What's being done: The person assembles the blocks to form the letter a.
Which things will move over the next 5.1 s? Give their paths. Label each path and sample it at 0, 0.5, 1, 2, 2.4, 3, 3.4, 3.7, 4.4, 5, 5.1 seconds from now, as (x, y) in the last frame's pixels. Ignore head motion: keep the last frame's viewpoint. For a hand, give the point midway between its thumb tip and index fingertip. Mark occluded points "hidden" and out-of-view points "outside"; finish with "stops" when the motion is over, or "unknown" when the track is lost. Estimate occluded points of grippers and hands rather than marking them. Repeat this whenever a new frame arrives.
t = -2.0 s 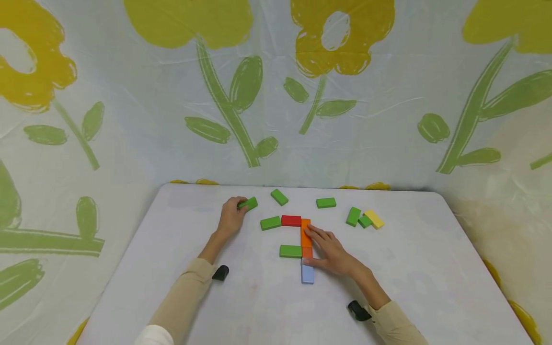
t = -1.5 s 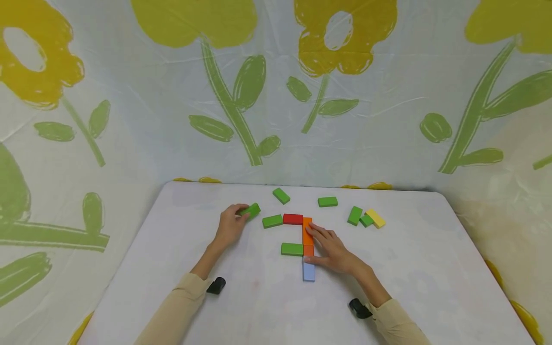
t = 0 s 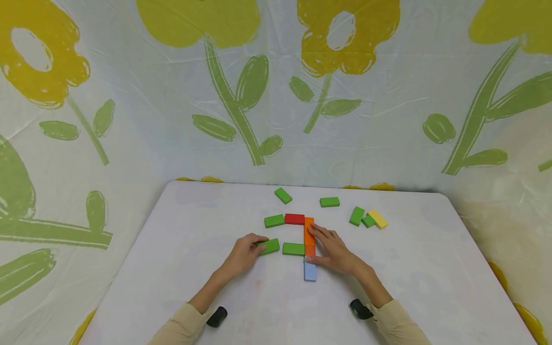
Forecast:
green rectangular block: (283, 196) (283, 196) (283, 196) (283, 196) (283, 196) (283, 196) (283, 194) (284, 194) (284, 195) (277, 201) (276, 204)
left hand: (268, 245) (272, 248) (274, 249) (274, 222) (275, 206) (278, 194) (283, 192) (285, 194) (284, 190) (278, 197) (277, 199)

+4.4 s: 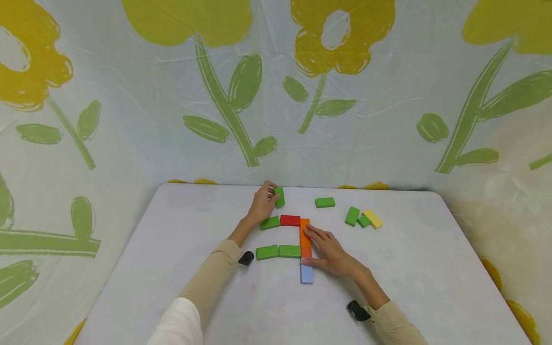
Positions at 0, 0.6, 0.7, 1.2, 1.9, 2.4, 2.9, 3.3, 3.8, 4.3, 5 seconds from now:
green rectangular block: (279, 196) (272, 204) (271, 207) (260, 222) (248, 249) (247, 260) stops
left hand: (279, 192) (273, 199) (272, 201) (262, 215) (251, 240) (248, 252) (251, 257) (252, 257) (260, 256) (259, 257) (254, 256)

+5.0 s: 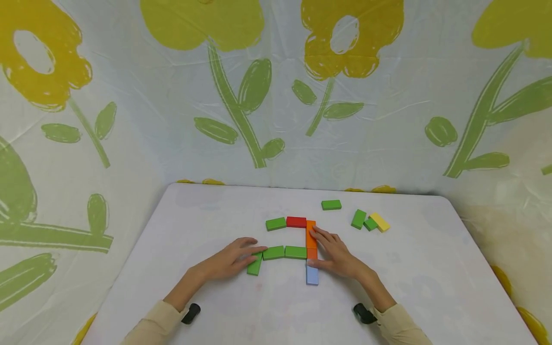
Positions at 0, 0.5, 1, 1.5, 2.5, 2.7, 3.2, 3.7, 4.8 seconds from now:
green rectangular block: (331, 205) (331, 205) (331, 205) (331, 205) (331, 205) (331, 205) (331, 203) (331, 203) (333, 220)
right hand: (311, 249) (311, 249) (311, 249) (312, 249) (325, 223) (330, 215) (337, 203) (332, 205) (339, 219)

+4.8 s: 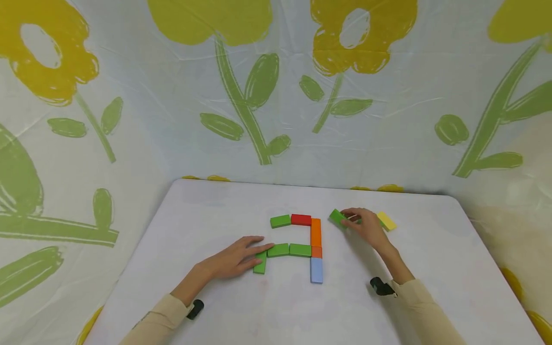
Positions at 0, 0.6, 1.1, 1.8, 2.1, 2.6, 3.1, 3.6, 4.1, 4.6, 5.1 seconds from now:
green rectangular block: (339, 218) (332, 232) (323, 247) (301, 272) (290, 280) (280, 287) (273, 290) (267, 288) stops
right hand: (344, 218) (338, 232) (329, 247) (303, 273) (293, 279) (282, 287) (276, 290) (271, 292) stops

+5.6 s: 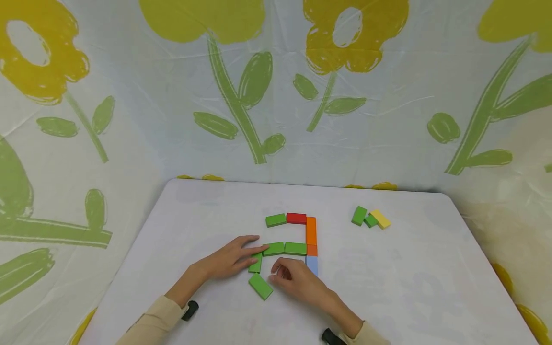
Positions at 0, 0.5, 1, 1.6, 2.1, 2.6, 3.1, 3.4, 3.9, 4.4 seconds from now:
green rectangular block: hidden hidden hidden (358, 216) (359, 214) (358, 214) (354, 218) (350, 221) (340, 232) (322, 244)
right hand: (271, 279) (296, 251) (325, 228) (349, 212) (357, 210) (356, 212) (353, 216) (349, 221) (339, 226) (321, 239)

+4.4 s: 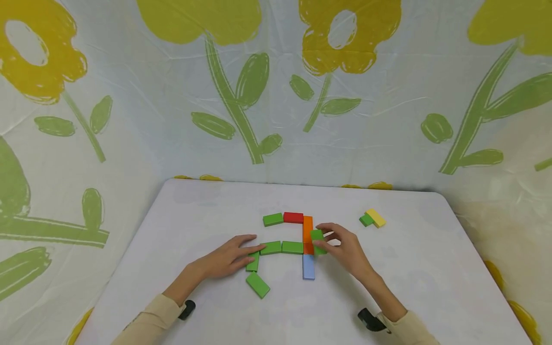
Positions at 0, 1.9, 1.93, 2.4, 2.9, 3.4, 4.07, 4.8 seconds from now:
green rectangular block: (318, 242) (285, 297) (285, 298) (282, 295) stops
right hand: (318, 238) (277, 298) (277, 298) (277, 297) (276, 295) (284, 277) (306, 269) (304, 274)

